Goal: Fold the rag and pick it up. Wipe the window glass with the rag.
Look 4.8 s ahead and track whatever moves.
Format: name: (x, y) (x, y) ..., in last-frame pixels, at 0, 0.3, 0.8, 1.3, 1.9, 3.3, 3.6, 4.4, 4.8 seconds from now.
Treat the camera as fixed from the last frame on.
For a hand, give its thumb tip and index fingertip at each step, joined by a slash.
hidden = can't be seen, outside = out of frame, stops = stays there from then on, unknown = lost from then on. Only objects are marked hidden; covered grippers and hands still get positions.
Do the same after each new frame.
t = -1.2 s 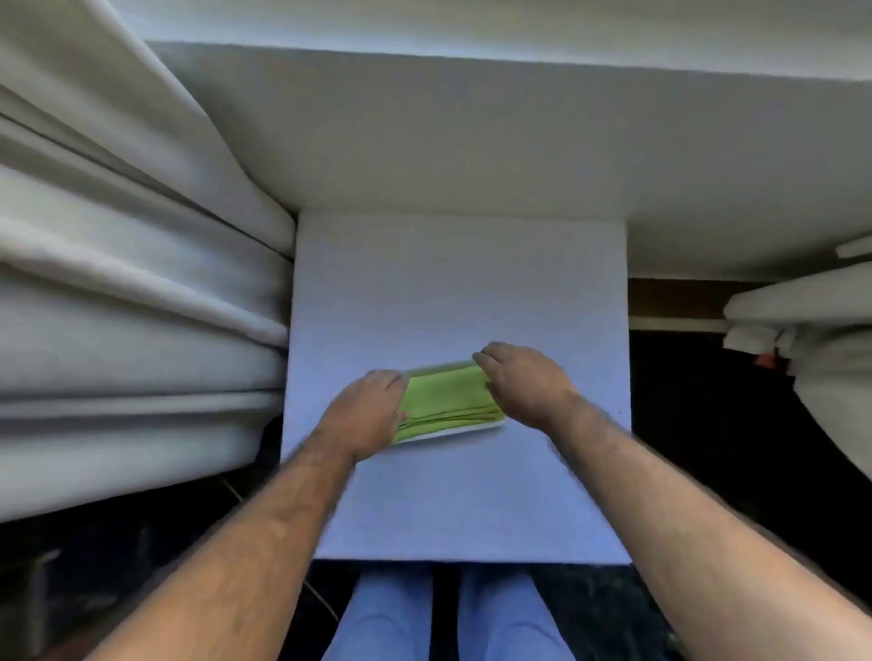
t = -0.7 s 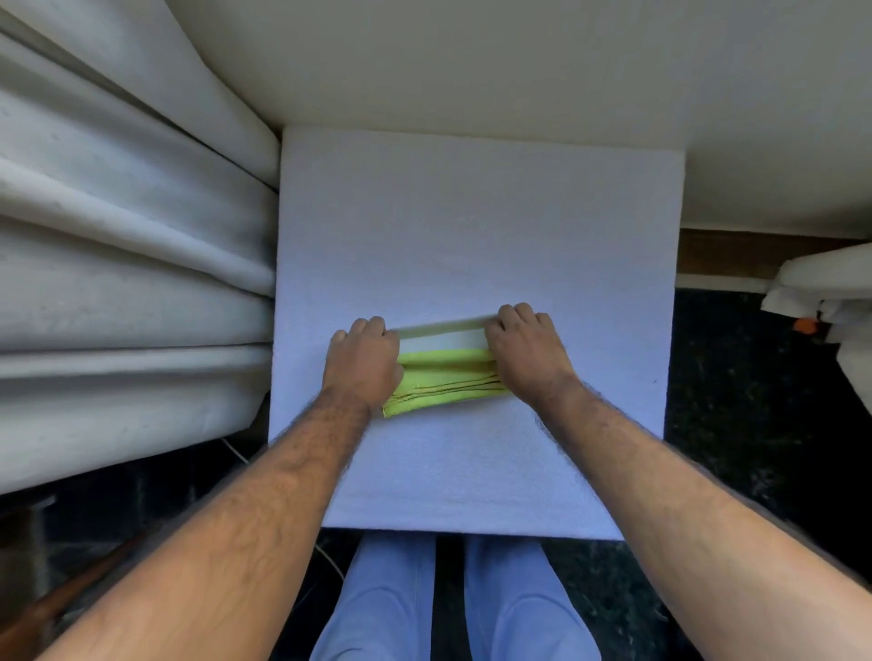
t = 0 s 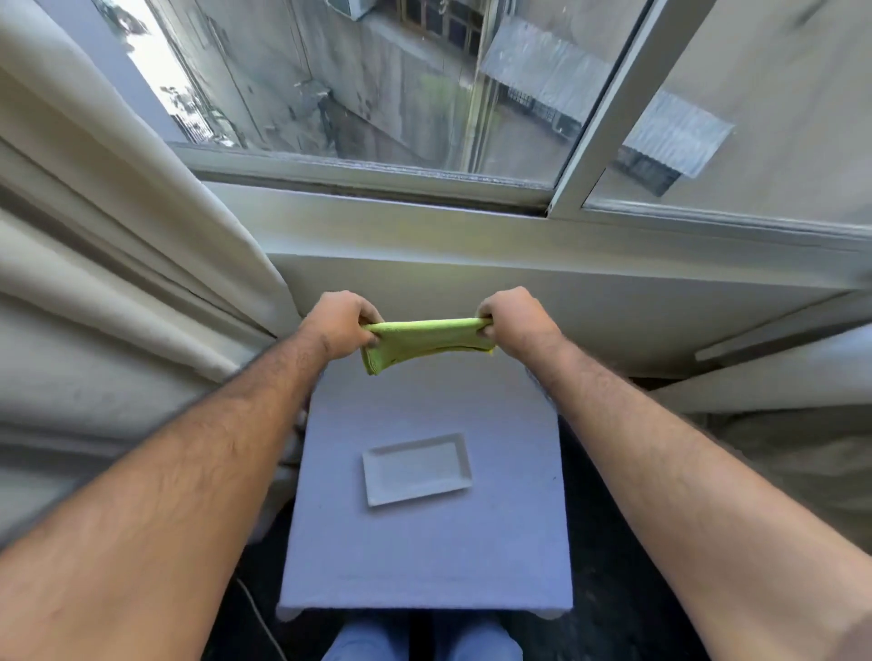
folded yellow-green rag: (428, 339) (429, 155) hidden hidden hidden hidden hidden hidden hidden
left hand: (374, 345)/(381, 330) (335, 168)/(338, 137) unknown
right hand: (486, 330)/(483, 327) (510, 135)/(519, 127) unknown

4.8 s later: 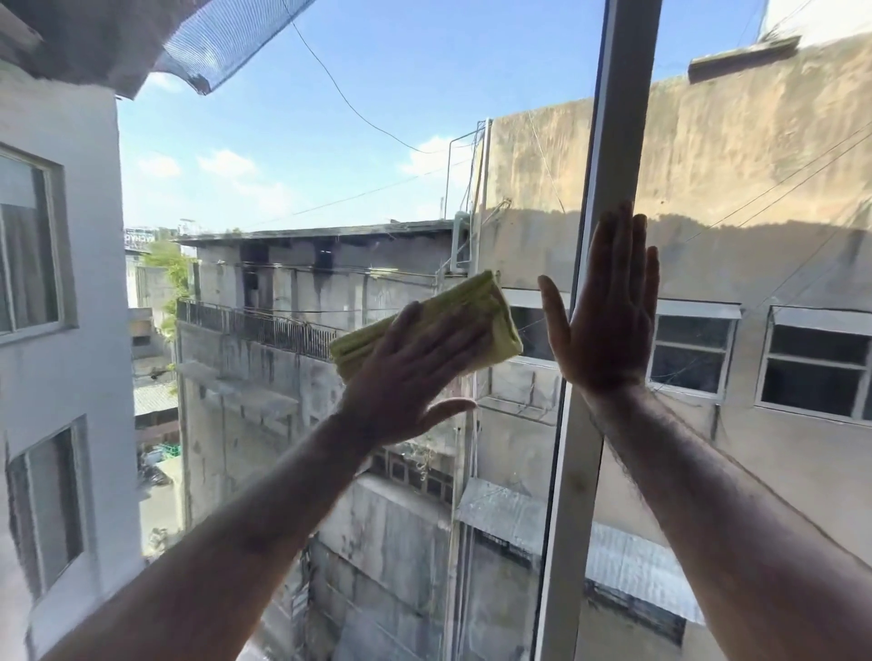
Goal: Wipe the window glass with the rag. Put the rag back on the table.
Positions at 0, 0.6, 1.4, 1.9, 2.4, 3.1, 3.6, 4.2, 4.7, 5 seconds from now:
folded yellow-green rag: (428, 334) (450, 327) (375, 366) (452, 322) (367, 220) (420, 232) (467, 283) (459, 307) (425, 633) outside
left hand: (469, 391)/(475, 328) (493, 389)/(501, 320) (424, 415)/(422, 352) (501, 388)/(512, 318) (437, 240)/(402, 178) (485, 267)/(458, 202) (476, 238)/(481, 206) (389, 293)/(391, 264) (349, 658)/(358, 635) outside
right hand: (553, 271)/(624, 217) (552, 271)/(623, 217) (547, 273)/(620, 218) (549, 273)/(623, 219) (549, 273)/(623, 217) (551, 272)/(623, 218) (552, 271)/(624, 215) (495, 368)/(515, 343) (488, 632)/(499, 625) outside

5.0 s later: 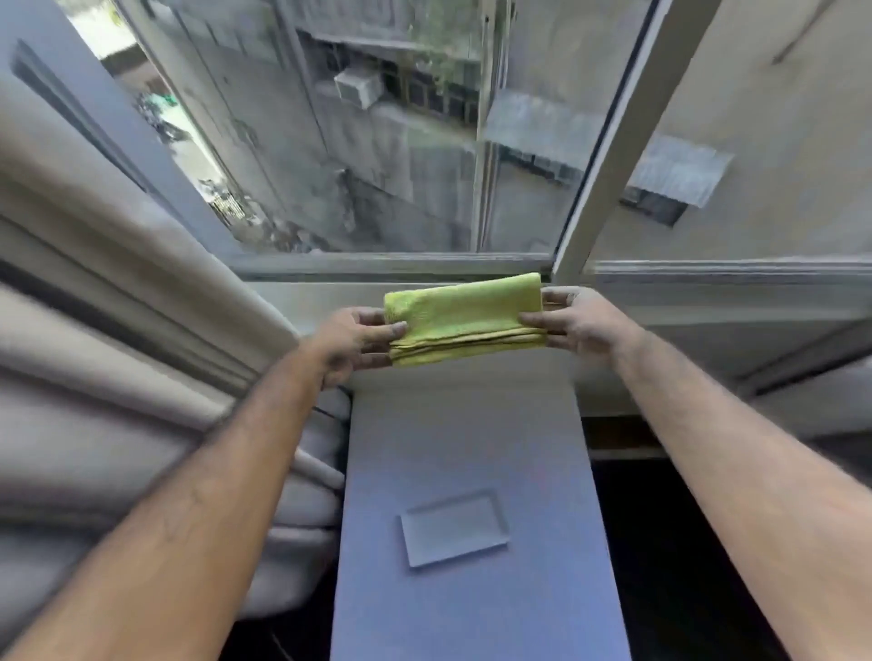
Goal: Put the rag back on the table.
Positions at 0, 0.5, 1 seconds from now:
folded yellow-green rag: (465, 319) (454, 501) (456, 526)
left hand: (404, 335)/(411, 331) (418, 517)/(411, 513) (426, 536)/(410, 533)
right hand: (522, 327)/(520, 308) (492, 504)/(498, 495) (499, 519)/(502, 505)

